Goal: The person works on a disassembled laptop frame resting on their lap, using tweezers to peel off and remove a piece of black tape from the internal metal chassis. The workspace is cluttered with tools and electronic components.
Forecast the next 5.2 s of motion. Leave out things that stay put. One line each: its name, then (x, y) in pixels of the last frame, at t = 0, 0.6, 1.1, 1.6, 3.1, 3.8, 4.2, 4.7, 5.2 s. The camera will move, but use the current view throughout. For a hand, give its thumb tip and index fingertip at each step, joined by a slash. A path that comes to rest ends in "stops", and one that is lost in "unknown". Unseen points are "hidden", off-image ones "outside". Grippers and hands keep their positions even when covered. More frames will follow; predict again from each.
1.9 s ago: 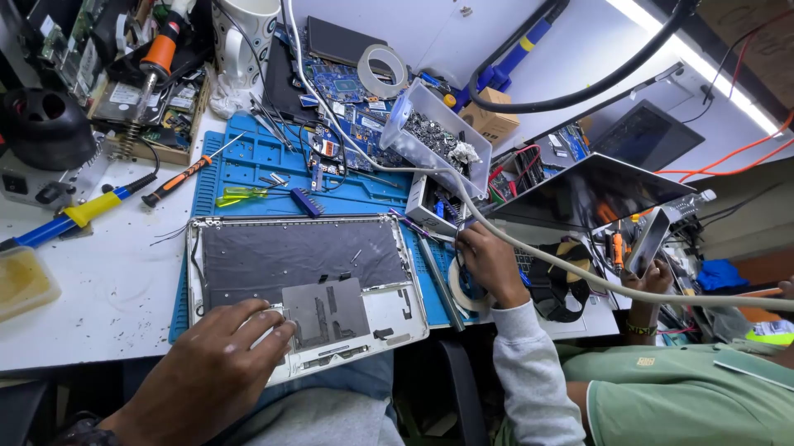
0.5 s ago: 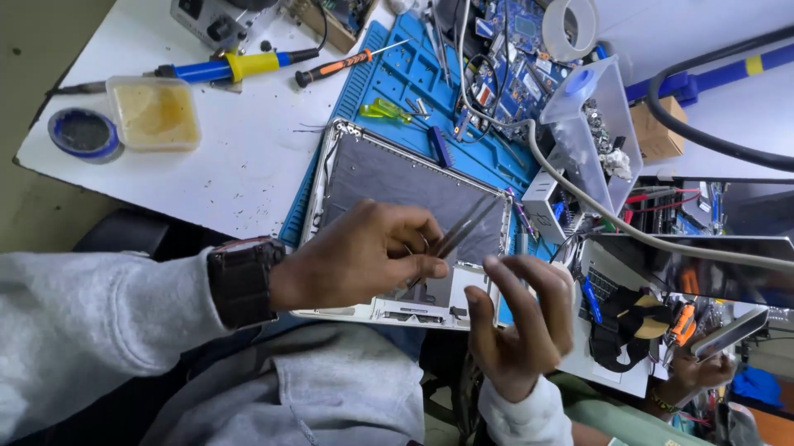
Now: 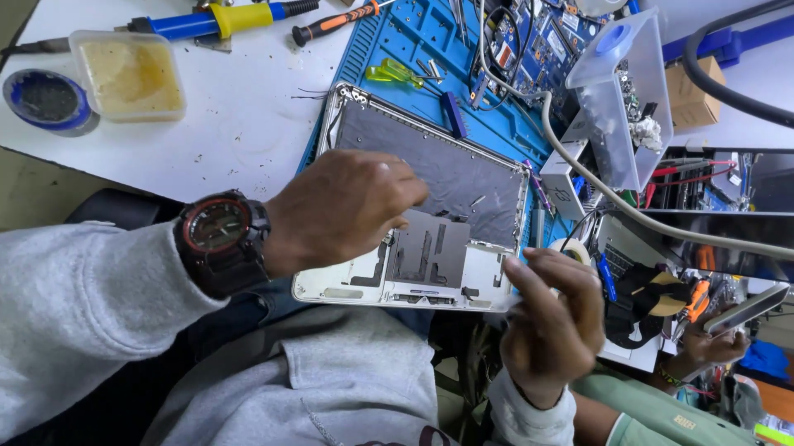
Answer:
metal tweezers: (460, 239) (447, 258) (453, 257) (468, 261) (453, 253) stops
left hand: (405, 221)/(388, 218) (390, 203)/(386, 229) (392, 203)/(387, 228) (390, 205)/(385, 232) (388, 206)/(383, 233) (390, 209)/(385, 231) (392, 207)/(385, 230) (394, 211)/(383, 230) (392, 214)/(384, 230)
right hand: (529, 304)/(515, 265) (472, 263)/(442, 245) (464, 258)/(439, 247) (450, 257)/(445, 252) (428, 245)/(426, 246) (434, 243)/(426, 241) (441, 247)/(423, 241) stops

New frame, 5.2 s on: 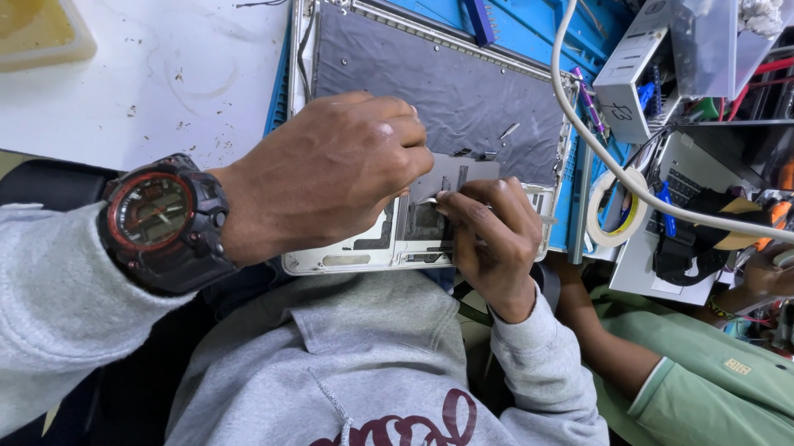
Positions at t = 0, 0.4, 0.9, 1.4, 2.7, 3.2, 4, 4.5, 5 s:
left hand: (392, 164)/(383, 185) (391, 168)/(384, 184) (394, 160)/(382, 184) (393, 159)/(381, 183) (408, 171)/(389, 178) (409, 185)/(396, 177) stops

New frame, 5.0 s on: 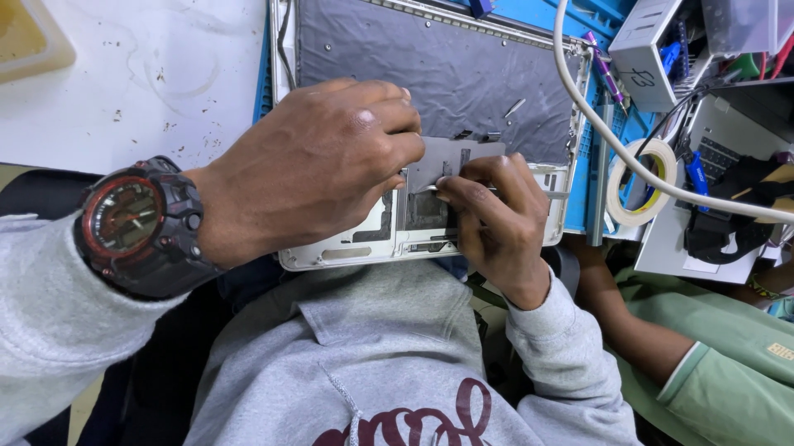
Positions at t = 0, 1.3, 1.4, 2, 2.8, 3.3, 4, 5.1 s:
grey metal trackpad plate: (452, 172) (459, 170) (458, 172) (455, 173) (456, 171) (457, 171) (440, 179) (432, 175)
left hand: (404, 179)/(392, 166) (410, 186)/(398, 169) (410, 183)/(405, 166) (407, 185)/(401, 166) (410, 187)/(395, 170) (409, 185)/(396, 168) (394, 159)/(372, 173) (399, 163)/(377, 180)
right hand: (470, 184)/(443, 185) (467, 181)/(449, 183) (465, 185)/(446, 184) (468, 187)/(445, 186) (482, 185)/(454, 185) (474, 184)/(452, 185) (456, 188)/(466, 187) (444, 198)/(433, 184)

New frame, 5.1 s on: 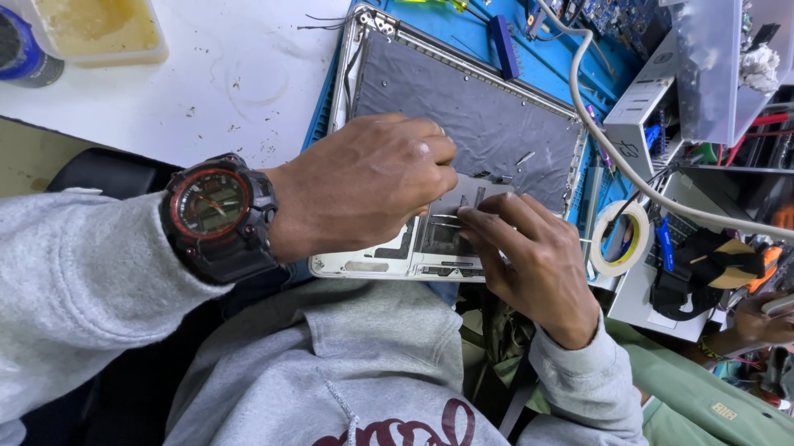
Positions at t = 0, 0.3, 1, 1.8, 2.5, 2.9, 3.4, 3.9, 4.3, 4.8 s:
metal tweezers: (496, 227) (499, 230) (494, 240) (539, 228) stops
grey metal trackpad plate: (462, 206) (464, 206) (469, 208) (492, 211) (488, 187) (496, 184) (491, 177) (497, 180) (495, 175) (489, 169)
left hand: (433, 191)/(412, 203) (430, 185)/(415, 200) (433, 187)/(413, 200) (448, 248)/(461, 226) (430, 207)/(434, 195) (421, 204)/(413, 193) (404, 200)/(412, 186) (425, 199)/(425, 187) (414, 203)/(414, 190) (456, 204)/(422, 189)
right hand: (468, 227)/(460, 214) (481, 220)/(464, 218) (489, 237)/(462, 223) (496, 242)/(480, 235) (501, 217)/(488, 231) (534, 224)/(515, 236) (533, 216)/(514, 237) (531, 214)/(511, 240) (529, 216)/(510, 236) (524, 215)/(506, 235)

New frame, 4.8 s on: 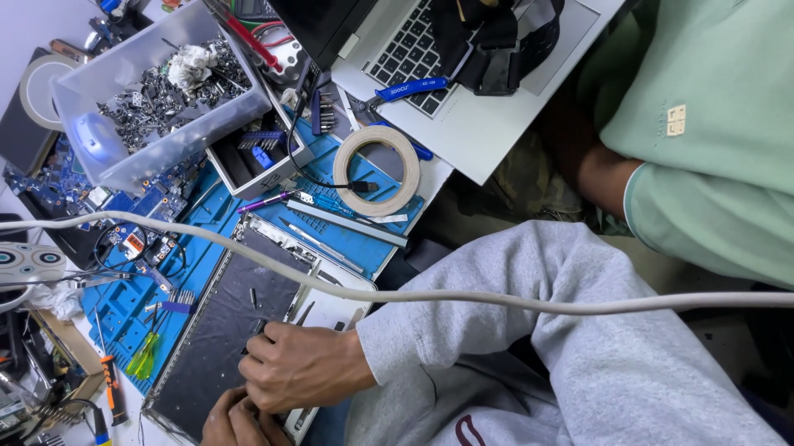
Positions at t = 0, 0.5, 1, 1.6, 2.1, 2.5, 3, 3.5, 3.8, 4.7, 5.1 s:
left hand: (262, 391)/(256, 401) (272, 403)/(262, 393) (272, 411)/(268, 401) (260, 400)/(257, 405) (259, 402)/(258, 410) (269, 399)/(253, 396) (267, 403)/(259, 404) (262, 414)/(263, 402) (263, 408)/(260, 401) stops
right hand: (249, 378)/(279, 377) (253, 377)/(281, 375) (253, 373)/(281, 373) (261, 370)/(285, 376) (258, 366)/(286, 376) (259, 367)/(285, 374) (255, 366)/(283, 376) (257, 367)/(281, 374) (258, 361)/(284, 374) (255, 364)/(281, 371) (260, 361)/(283, 373)

